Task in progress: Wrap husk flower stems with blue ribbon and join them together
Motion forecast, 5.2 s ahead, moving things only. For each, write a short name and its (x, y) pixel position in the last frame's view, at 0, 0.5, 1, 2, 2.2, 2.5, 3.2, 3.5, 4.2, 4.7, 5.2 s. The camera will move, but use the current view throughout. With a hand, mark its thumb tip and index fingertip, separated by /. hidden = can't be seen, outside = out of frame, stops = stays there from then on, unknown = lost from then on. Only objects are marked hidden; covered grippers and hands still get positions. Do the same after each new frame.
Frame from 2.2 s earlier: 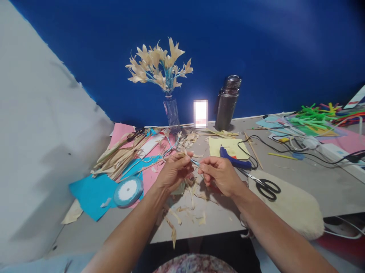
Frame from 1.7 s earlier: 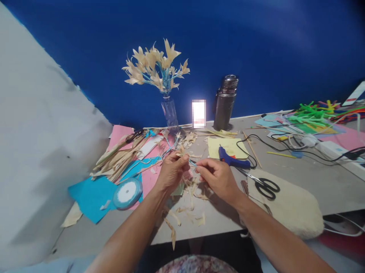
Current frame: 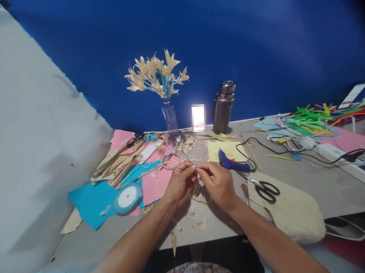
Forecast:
husk flower with blue-wrapped stem: (192, 162) (190, 162) (192, 160) (197, 161) (200, 162) (199, 161) (195, 159) (191, 155) (182, 151) (176, 148) (174, 147)
left hand: (198, 166)/(194, 169) (193, 163)/(190, 167) (197, 168)/(194, 170) (200, 168)/(196, 171) (201, 168)/(197, 171) (200, 168)/(196, 172) (197, 163)/(193, 168) (195, 161)/(188, 166) (188, 157)/(182, 161) (182, 154)/(177, 159) (179, 153)/(176, 159)
right hand: (199, 169)/(195, 171) (197, 170)/(197, 173) (198, 169)/(200, 174) (242, 165)/(241, 174) (234, 171)/(233, 175) (237, 165)/(233, 162) (248, 161)/(249, 166) (265, 173)/(264, 177) (216, 192)/(219, 194) (207, 157)/(206, 159) (209, 166)/(207, 165)

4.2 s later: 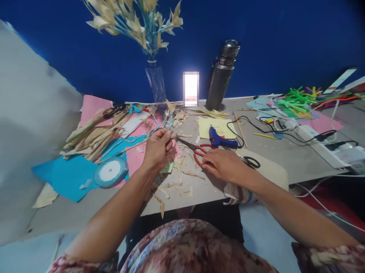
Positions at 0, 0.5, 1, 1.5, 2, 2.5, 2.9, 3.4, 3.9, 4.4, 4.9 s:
husk flower with blue-wrapped stem: (170, 124) (163, 121) (161, 119) (160, 120) (157, 117) (154, 118) (157, 119) (157, 118) (174, 128) (174, 125) (170, 124)
left hand: (177, 131)/(170, 136) (170, 128)/(165, 134) (167, 126)/(163, 133) (166, 126)/(163, 132) (164, 125)/(161, 131) (159, 123)/(158, 130) (161, 124)/(159, 130) (163, 124)/(160, 131) (177, 132)/(176, 138) (176, 132)/(173, 136) (171, 129)/(170, 133)
right hand: (204, 166)/(206, 168) (197, 133)/(195, 135) (198, 142)/(196, 142) (187, 131)/(186, 132) (187, 125)/(189, 126) (179, 135)/(177, 135) (177, 140)/(179, 141) (177, 129)/(178, 133) (181, 129)/(184, 135) (178, 130)/(182, 131) (183, 157)/(182, 159)

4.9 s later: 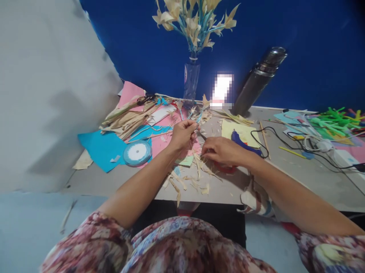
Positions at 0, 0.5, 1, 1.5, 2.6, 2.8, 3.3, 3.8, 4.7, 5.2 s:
husk flower with blue-wrapped stem: (200, 118) (210, 118) (198, 122) (199, 120) (200, 123) (201, 124) (200, 129) (200, 127) (199, 126) (207, 131)
small husk leaf piece: hidden hidden hidden (207, 121) (206, 125) (205, 126) (202, 127) (200, 131) hidden hidden
left hand: (199, 124)/(198, 128) (209, 125)/(207, 125) (200, 129)/(194, 131) (201, 130)/(196, 132) (203, 130)/(197, 134) (203, 130)/(197, 134) (201, 132)/(197, 136) (199, 133)/(196, 137) (198, 129)/(194, 135) (207, 135)/(203, 139)
right hand: (205, 153)/(203, 155) (208, 161)/(206, 162) (210, 144)/(209, 147) (212, 123)/(210, 126) (208, 126)/(208, 131) (207, 127)/(207, 131) (205, 128)/(204, 132) (204, 134)/(201, 136) (210, 130)/(206, 133) (212, 122)/(215, 129)

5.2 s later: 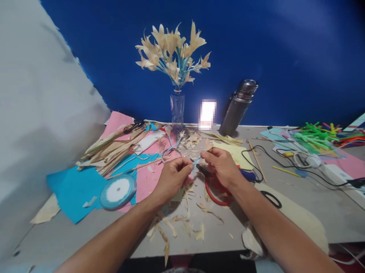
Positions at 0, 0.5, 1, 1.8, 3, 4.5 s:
husk flower with blue-wrapped stem: (197, 161) (200, 164) (198, 162) (198, 159) (195, 158) (190, 158)
left hand: (196, 166)/(193, 170) (200, 176)/(196, 177) (198, 172)/(191, 175) (197, 170)/(189, 173) (189, 167)/(189, 174) (191, 161)/(185, 168)
right hand: (200, 151)/(205, 157) (204, 155)/(205, 157) (201, 157)/(203, 159) (202, 158)/(198, 155) (190, 164)/(194, 169) (196, 162)/(192, 167)

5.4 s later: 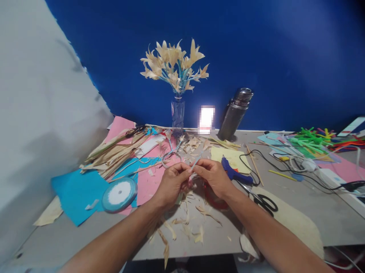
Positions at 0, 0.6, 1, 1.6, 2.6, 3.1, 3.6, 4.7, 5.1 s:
husk flower with blue-wrapped stem: (194, 164) (199, 166) (200, 163) (194, 159) (213, 143) (221, 137) (229, 144) stops
blue hot glue gun: (234, 174) (234, 174) (234, 174) (229, 169) (245, 161) (273, 151) (260, 157) (257, 158) (255, 158)
left hand: (196, 168)/(190, 175) (197, 171)/(193, 177) (200, 178)/(196, 176) (195, 173)/(190, 172) unknown
right hand: (193, 165)/(196, 173) (195, 167)/(201, 174) (196, 165)/(200, 174) (235, 168)/(237, 170) (250, 165)/(244, 165) (282, 154)/(267, 162) (266, 161)/(260, 171) (264, 163)/(260, 173) (263, 164)/(259, 172)

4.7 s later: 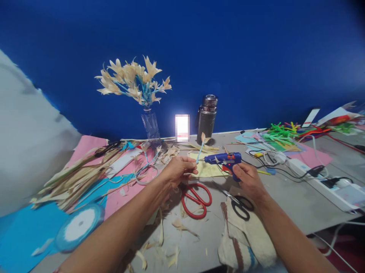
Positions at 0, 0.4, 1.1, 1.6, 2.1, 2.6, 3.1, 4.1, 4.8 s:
husk flower with blue-wrapped stem: (200, 153) (200, 153) (200, 154) (207, 156) (211, 159) (215, 158) (214, 151) (211, 151) (212, 154)
blue hot glue gun: (226, 161) (224, 161) (224, 161) (213, 178) (211, 182) stops
left hand: (201, 165)/(195, 163) (200, 166)/(195, 165) (201, 167)/(196, 167) (205, 171)/(202, 170) (204, 177)/(203, 172) (208, 174)/(201, 171) (206, 164)/(200, 166) (203, 164)/(201, 167) (206, 166)/(196, 169)
right hand: (232, 165)/(232, 175) (231, 166)/(231, 175) (233, 165)/(233, 175) (220, 174)/(217, 170) (209, 158)/(212, 162) (214, 161)/(211, 156) (225, 158)/(222, 171) (216, 143)/(222, 146) (220, 148)/(221, 148)

